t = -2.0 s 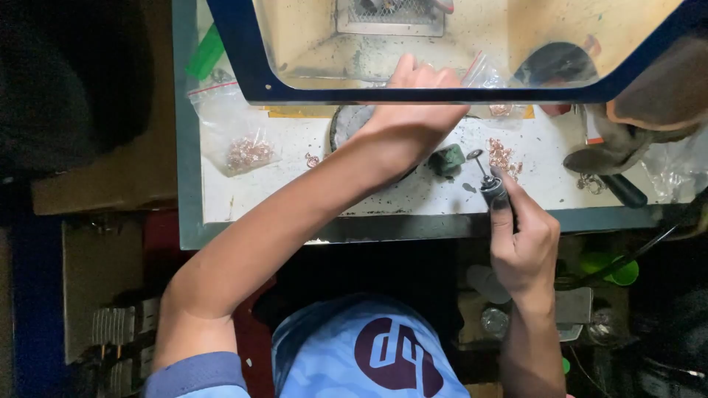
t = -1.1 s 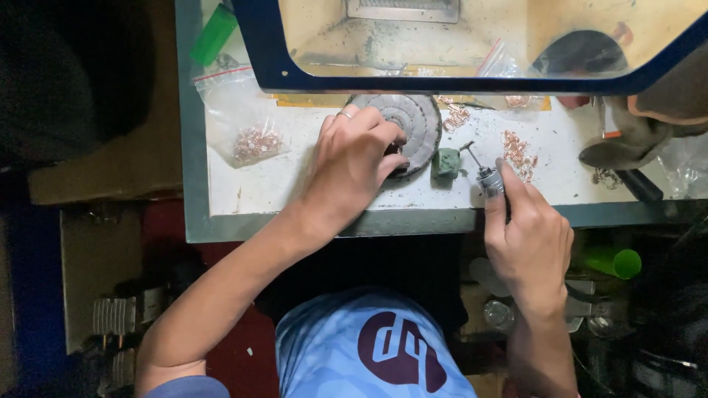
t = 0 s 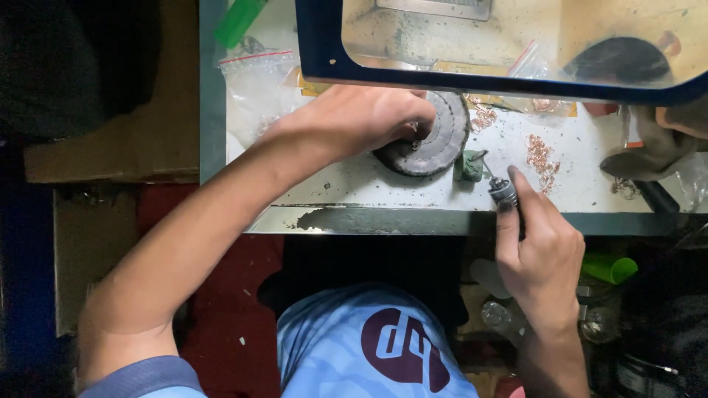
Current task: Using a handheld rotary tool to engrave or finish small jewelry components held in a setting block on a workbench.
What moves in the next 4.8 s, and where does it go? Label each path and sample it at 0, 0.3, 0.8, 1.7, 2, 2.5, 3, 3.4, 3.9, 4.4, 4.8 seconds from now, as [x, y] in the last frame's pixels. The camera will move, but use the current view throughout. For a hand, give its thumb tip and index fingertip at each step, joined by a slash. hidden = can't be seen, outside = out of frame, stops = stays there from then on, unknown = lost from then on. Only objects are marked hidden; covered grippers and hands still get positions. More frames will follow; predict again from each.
handheld rotary tool: [504, 193] [460, 189] [446, 178] [441, 177] [458, 176] [444, 178] [446, 178] [445, 177] [450, 175] [447, 178] [443, 180]
left hand: [410, 137]/[412, 140] [403, 136]/[415, 131] [394, 134]/[403, 137] [403, 133]/[412, 127] stops
right hand: [510, 203]/[512, 169] [465, 201]/[470, 164] [451, 194]/[457, 152] [443, 190]/[452, 149] [462, 186]/[467, 147] [447, 190]/[453, 151] [451, 192]/[453, 151] [450, 189]/[454, 150] [452, 189]/[462, 148] [452, 189]/[455, 148] [447, 191]/[453, 152]

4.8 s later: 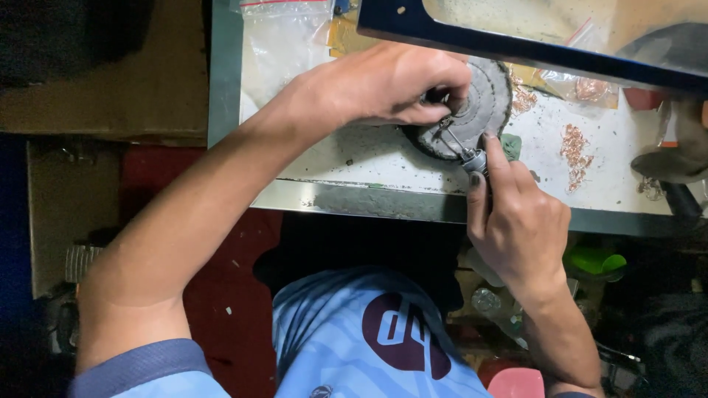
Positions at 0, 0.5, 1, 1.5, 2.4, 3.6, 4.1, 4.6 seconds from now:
handheld rotary tool: [476, 165] [478, 161] [478, 161] [542, 189] [600, 185] [599, 186] [603, 190] [581, 198]
left hand: [439, 108]/[448, 105] [439, 106]/[449, 105] [442, 110]/[451, 103] [427, 122]/[430, 115] [514, 110]/[512, 126] [529, 69]/[552, 100] [512, 136]/[534, 121] [528, 201]/[548, 189]
right hand: [479, 177]/[490, 135] [479, 174]/[496, 131] [482, 175]/[495, 133] [545, 206]/[559, 161] [608, 195]/[607, 163] [605, 194]/[606, 162] [608, 196]/[601, 161] [532, 203]/[552, 184]

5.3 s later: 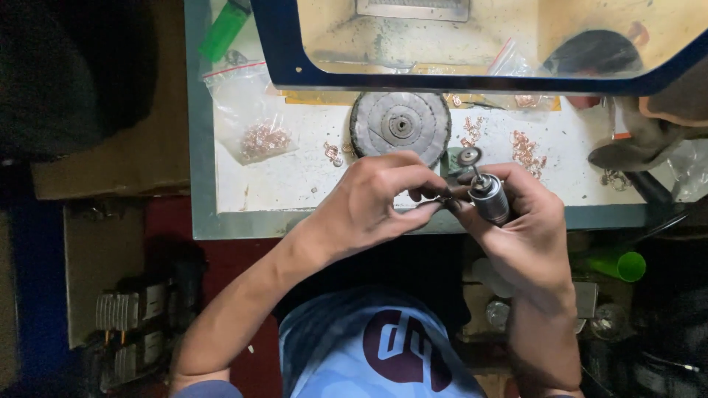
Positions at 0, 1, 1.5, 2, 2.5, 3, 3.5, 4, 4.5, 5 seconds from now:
handheld rotary tool: [490, 197] [495, 194] [468, 176] [432, 193] [434, 187] [434, 189] [434, 187] [437, 187] [431, 185] [439, 188]
small rose-gold jewelry piece: [448, 200] [403, 152] [403, 151] [403, 154] [404, 154] [403, 154] [403, 153] [406, 153] [400, 152] [406, 153]
left hand: [439, 207]/[444, 187] [394, 150]/[402, 149] [391, 141]/[405, 141] [389, 145]/[407, 149] [396, 142]/[407, 145] [396, 143]/[408, 145] [396, 143]/[408, 146] [393, 145]/[403, 145] [389, 144]/[405, 142] [397, 141]/[404, 135]
right hand: [452, 205]/[464, 181] [493, 203]/[503, 184] [441, 178]/[473, 160] [433, 210]/[445, 180] [433, 203]/[442, 164] [436, 205]/[442, 168] [435, 201]/[441, 166] [433, 201]/[439, 165] [430, 203]/[433, 166] [440, 206]/[446, 168]

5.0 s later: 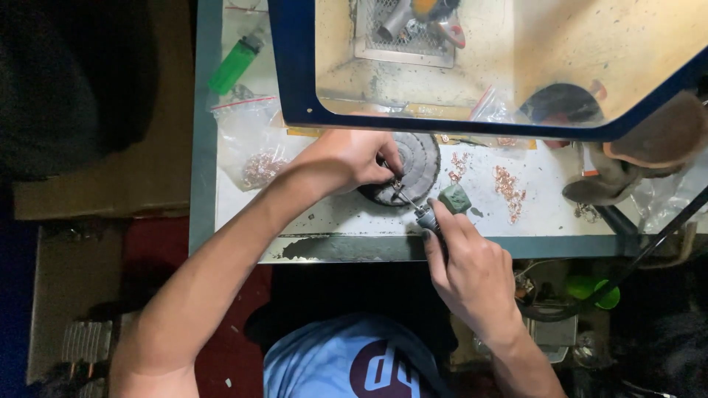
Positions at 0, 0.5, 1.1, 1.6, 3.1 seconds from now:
handheld rotary tool: [428, 219] [426, 216] [422, 216] [424, 218] [496, 250]
left hand: [389, 174]/[396, 169] [385, 174]/[396, 172] [382, 179]/[391, 174] [383, 178]/[393, 175] [302, 226]/[299, 206]
right hand: [430, 236]/[435, 201] [422, 231]/[428, 198] [423, 235]/[426, 202] [425, 235]/[427, 201] [487, 261]/[485, 237]

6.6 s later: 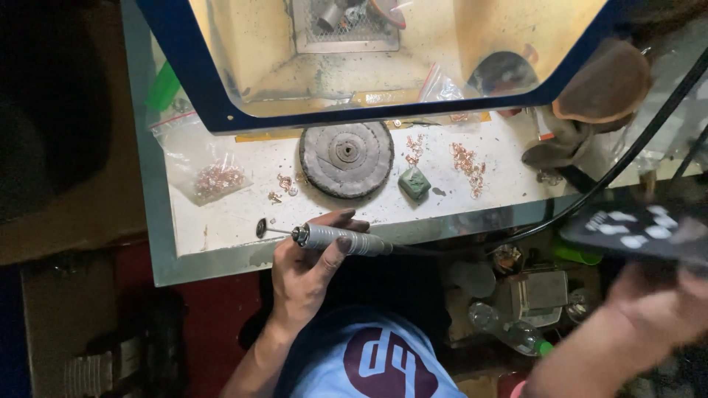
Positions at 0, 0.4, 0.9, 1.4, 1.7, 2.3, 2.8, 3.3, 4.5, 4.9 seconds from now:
handheld rotary tool: [332, 239] [331, 242] [335, 242] [334, 240] [334, 240] [332, 240] [371, 253] [466, 193] [427, 186] [438, 205]
smartphone: [636, 230] [631, 86] [607, 63] [606, 60] [605, 58] [585, 66] hidden hidden hidden hidden
left hand: [346, 241]/[349, 214] [344, 245]/[345, 214] [347, 245]/[347, 213] [348, 244]/[348, 214] [348, 244]/[348, 214] [346, 245]/[348, 218] [386, 268]/[385, 245] [366, 160]/[379, 152] [365, 161]/[361, 165] [333, 173]/[327, 188]
right hand: [662, 284]/[679, 257] [555, 103]/[670, 88] [533, 83]/[632, 54] [562, 62]/[660, 52] [545, 54]/[660, 43] [558, 126]/[675, 121] [383, 266]/[378, 226] [448, 201]/[455, 189] [407, 189]/[416, 175] [433, 215]/[446, 187]

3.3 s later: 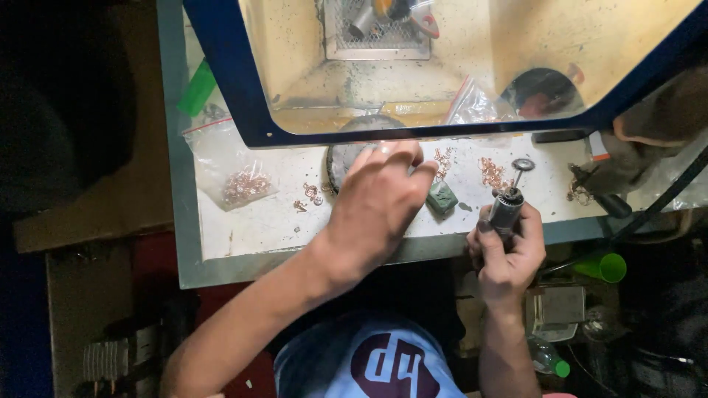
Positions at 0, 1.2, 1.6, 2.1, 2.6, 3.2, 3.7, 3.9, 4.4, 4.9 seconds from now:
handheld rotary tool: [506, 212] [464, 202] [475, 223] [464, 225] [463, 225] [415, 219] stops
small rose-gold jewelry piece: hidden hidden [384, 181] [383, 182] [379, 184] [376, 190] [372, 193] [371, 194] [368, 193] [364, 197]
left hand: [407, 175]/[420, 168] [405, 175]/[400, 179] [371, 185]/[363, 199] [377, 187]/[366, 189] [365, 180]/[353, 180] [359, 175]/[354, 183] [366, 172]/[352, 177] [368, 171]/[352, 179] [368, 169]/[350, 176] [366, 171]/[346, 175]
right hand: [486, 219]/[493, 207] [443, 204]/[452, 190] [470, 234]/[485, 204] [461, 237]/[474, 208] [459, 237]/[467, 206] [418, 234]/[415, 191] stops

